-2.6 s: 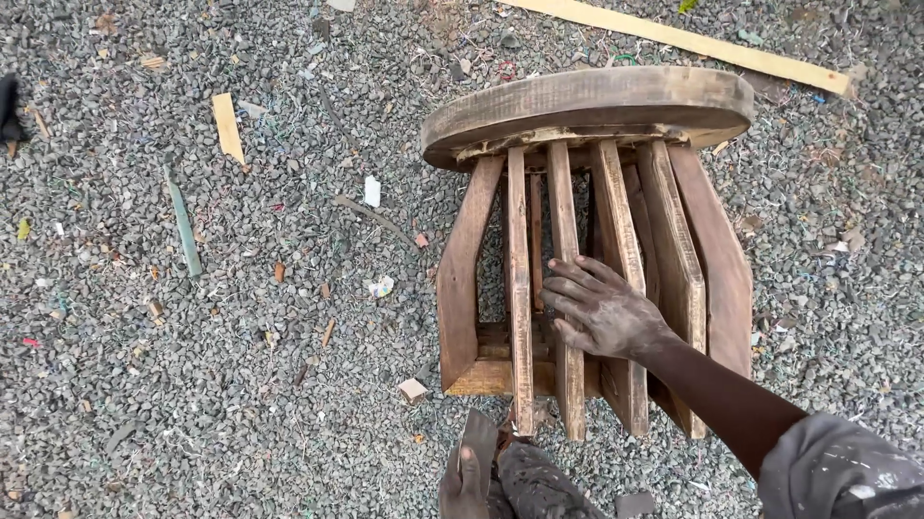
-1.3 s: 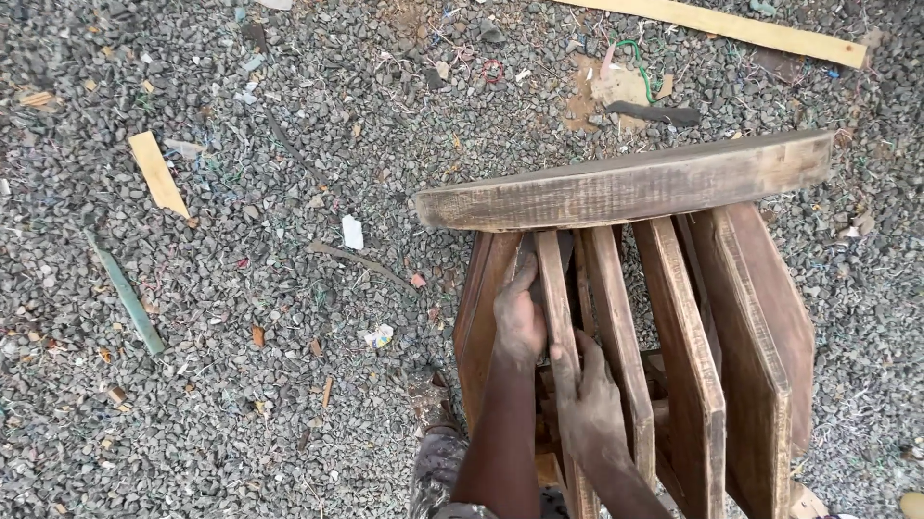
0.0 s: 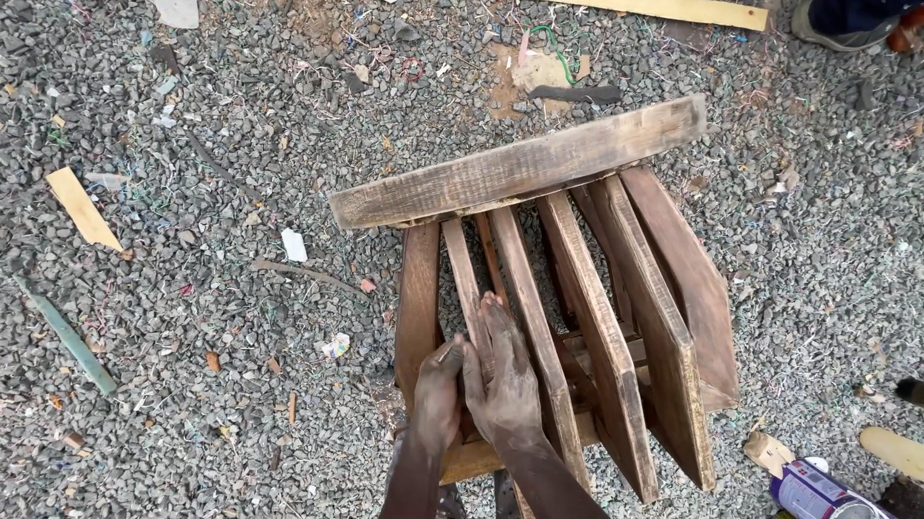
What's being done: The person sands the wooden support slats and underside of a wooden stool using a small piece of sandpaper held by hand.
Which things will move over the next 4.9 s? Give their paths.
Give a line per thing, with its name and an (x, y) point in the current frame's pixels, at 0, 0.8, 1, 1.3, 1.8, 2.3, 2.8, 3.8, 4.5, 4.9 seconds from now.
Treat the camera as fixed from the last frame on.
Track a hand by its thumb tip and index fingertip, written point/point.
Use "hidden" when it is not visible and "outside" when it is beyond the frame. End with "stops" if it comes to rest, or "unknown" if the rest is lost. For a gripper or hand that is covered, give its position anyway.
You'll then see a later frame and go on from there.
green-backed folded sandpaper: hidden hidden hidden (469, 246) (458, 239) (469, 254) (469, 250) (483, 442) (446, 289) (446, 289)
left hand: (457, 349)/(473, 340) (455, 376)/(474, 370) (491, 435)/(502, 455) (441, 249)/(422, 239) (444, 230)/(427, 225) (442, 272)/(431, 241) (436, 249)/(434, 248) (475, 402)/(461, 439) (440, 276)/(458, 276) (433, 274)/(452, 269)
right hand: (462, 344)/(481, 302) (456, 350)/(479, 306) (462, 358)/(485, 314) (486, 443)/(512, 405) (488, 444)/(508, 416) (488, 435)/(516, 382) (462, 333)/(470, 278) (454, 334)/(452, 276) (458, 319)/(452, 286) (452, 321)/(448, 286)

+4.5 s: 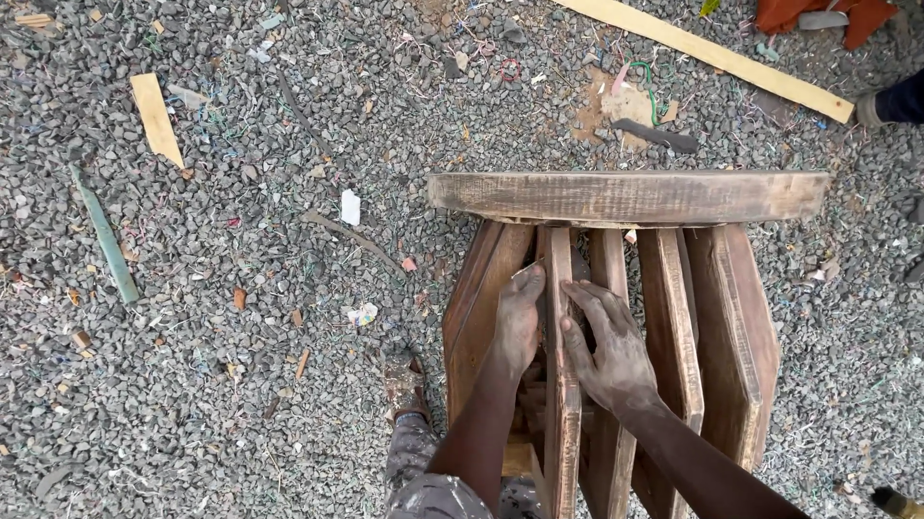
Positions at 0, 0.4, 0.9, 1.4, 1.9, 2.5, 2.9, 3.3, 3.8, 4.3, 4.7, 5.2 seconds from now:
green-backed folded sandpaper: (537, 285) (535, 285) (532, 387) (527, 349) (533, 381) (499, 463) outside outside outside (459, 512) (510, 458) (477, 462)
left hand: (538, 273)/(550, 277) (532, 268)/(541, 269) (543, 368)/(560, 355) (537, 322)/(545, 322) (542, 359)/(541, 353) (484, 461)/(500, 456) outside outside outside outside (475, 489)/(512, 480) (455, 501)/(483, 479)
right hand: (564, 318)/(561, 285) (557, 318)/(559, 285) (564, 315)/(570, 279) (561, 320)/(567, 285) (565, 318)/(570, 285) (576, 332)/(574, 297) (542, 475)/(574, 413) outside outside outside (545, 484)/(555, 464) (511, 472)/(529, 458)

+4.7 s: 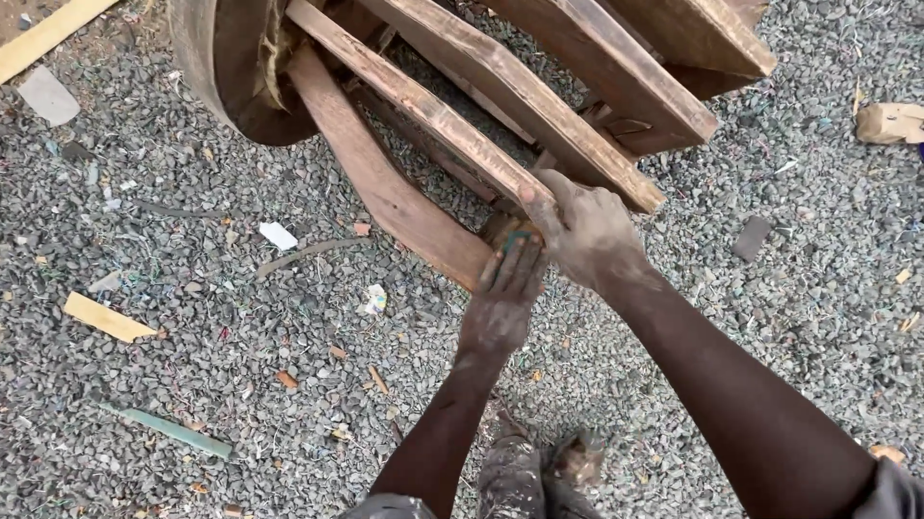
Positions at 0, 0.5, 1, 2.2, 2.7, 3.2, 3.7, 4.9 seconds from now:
green-backed folded sandpaper: (517, 242) (486, 262) (478, 246) (491, 272) (505, 250) (484, 277) (488, 250) (524, 241)
left hand: (520, 299)/(537, 257) (508, 324)/(512, 283) (500, 303)/(514, 264) (491, 323)/(521, 285) (504, 307)/(538, 268) (489, 327)/(519, 290) (518, 299)/(529, 264) (546, 296)/(559, 266)
right hand: (529, 208)/(533, 189) (491, 233)/(510, 213) (505, 227)/(529, 210) (516, 213)/(535, 192) (499, 212)/(542, 177) (514, 211)/(534, 188) (513, 220)/(527, 203) (518, 209)/(533, 194)

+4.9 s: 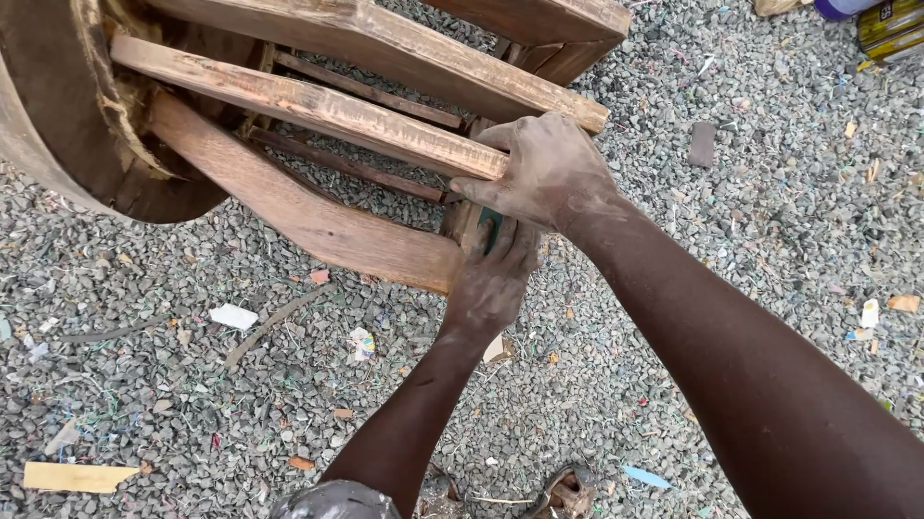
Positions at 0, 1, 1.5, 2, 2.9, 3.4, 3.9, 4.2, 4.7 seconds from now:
green-backed folded sandpaper: (492, 228) (458, 267) (567, 396) hidden hidden (695, 177) (608, 141) stops
small dark gray-brown sandpaper: (702, 144) (702, 144) (702, 144) (702, 144) (702, 144) (702, 144) (708, 138) (682, 140) (698, 156)
left hand: (536, 273)/(537, 237) (500, 308)/(499, 259) (588, 375)/(567, 359) (682, 216)/(644, 206) (739, 147)/(722, 154) (720, 138)/(702, 144) (709, 160)/(711, 170) (709, 208)/(705, 209) (691, 163)/(668, 170)
right hand: (468, 187)/(478, 166) (462, 183)/(476, 153) (472, 179)/(475, 139) (626, 243)/(612, 249) (718, 122)/(708, 141) (739, 103)/(714, 118) (702, 143)/(720, 155) (710, 141)/(717, 146) (697, 149)/(700, 144)

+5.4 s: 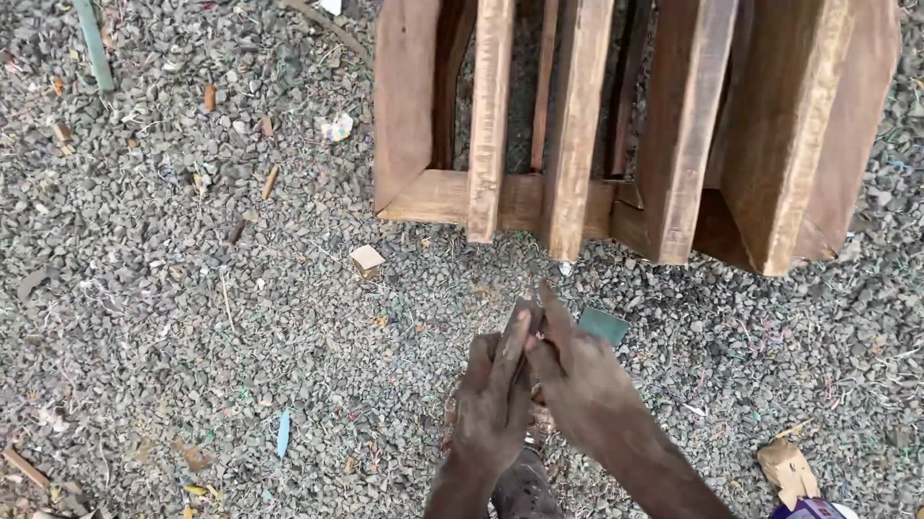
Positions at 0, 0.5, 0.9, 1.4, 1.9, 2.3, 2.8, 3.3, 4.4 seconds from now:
small dark gray-brown sandpaper: (528, 317) (510, 251) (521, 239) (504, 244) (503, 221) (520, 233) (507, 222) (507, 211) (527, 211)
left hand: (516, 359)/(511, 321) (515, 294)/(521, 234) (515, 294)/(511, 274) (505, 285)/(508, 252) (503, 276)/(501, 272) (548, 277)/(520, 222) (532, 259)/(509, 231) (511, 264)/(511, 244) (522, 261)/(524, 255)
right hand: (532, 325)/(539, 279) (413, 93)/(411, 30) (414, 81)/(422, 50) (414, 70)/(416, 52) (427, 66)/(436, 69) (444, 71)/(446, 70) (438, 80)/(447, 80) (438, 82)/(450, 82) (435, 91)/(451, 92)

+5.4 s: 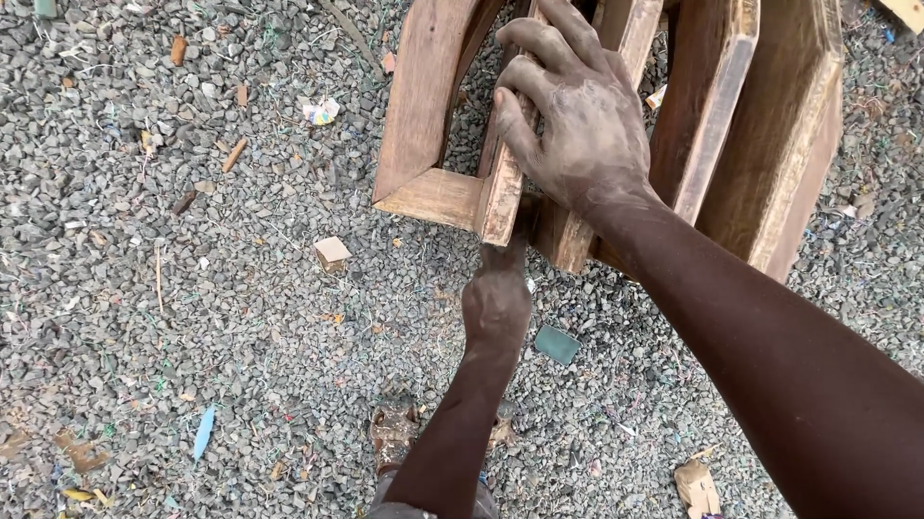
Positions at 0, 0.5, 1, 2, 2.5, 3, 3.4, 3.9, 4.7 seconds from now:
small dark gray-brown sandpaper: (513, 242) (517, 256) (506, 232) (557, 291) (587, 243) (581, 246) (583, 252) (591, 245) (577, 254)
left hand: (502, 288)/(513, 249) (501, 289)/(509, 258) (501, 276)/(502, 281) (551, 344)/(548, 282) (596, 286)/(579, 246) (588, 281)/(586, 239) (577, 307)/(580, 257) (585, 296)/(585, 285) (572, 284)/(561, 304)
right hand: (504, 97)/(508, 100) (497, 96)/(495, 97) (500, 95)/(502, 96) (602, 153)/(590, 81) (632, 174)/(614, 106) (640, 172)/(621, 108) (633, 181)/(614, 115) (631, 183)/(608, 117) (641, 179)/(621, 117)

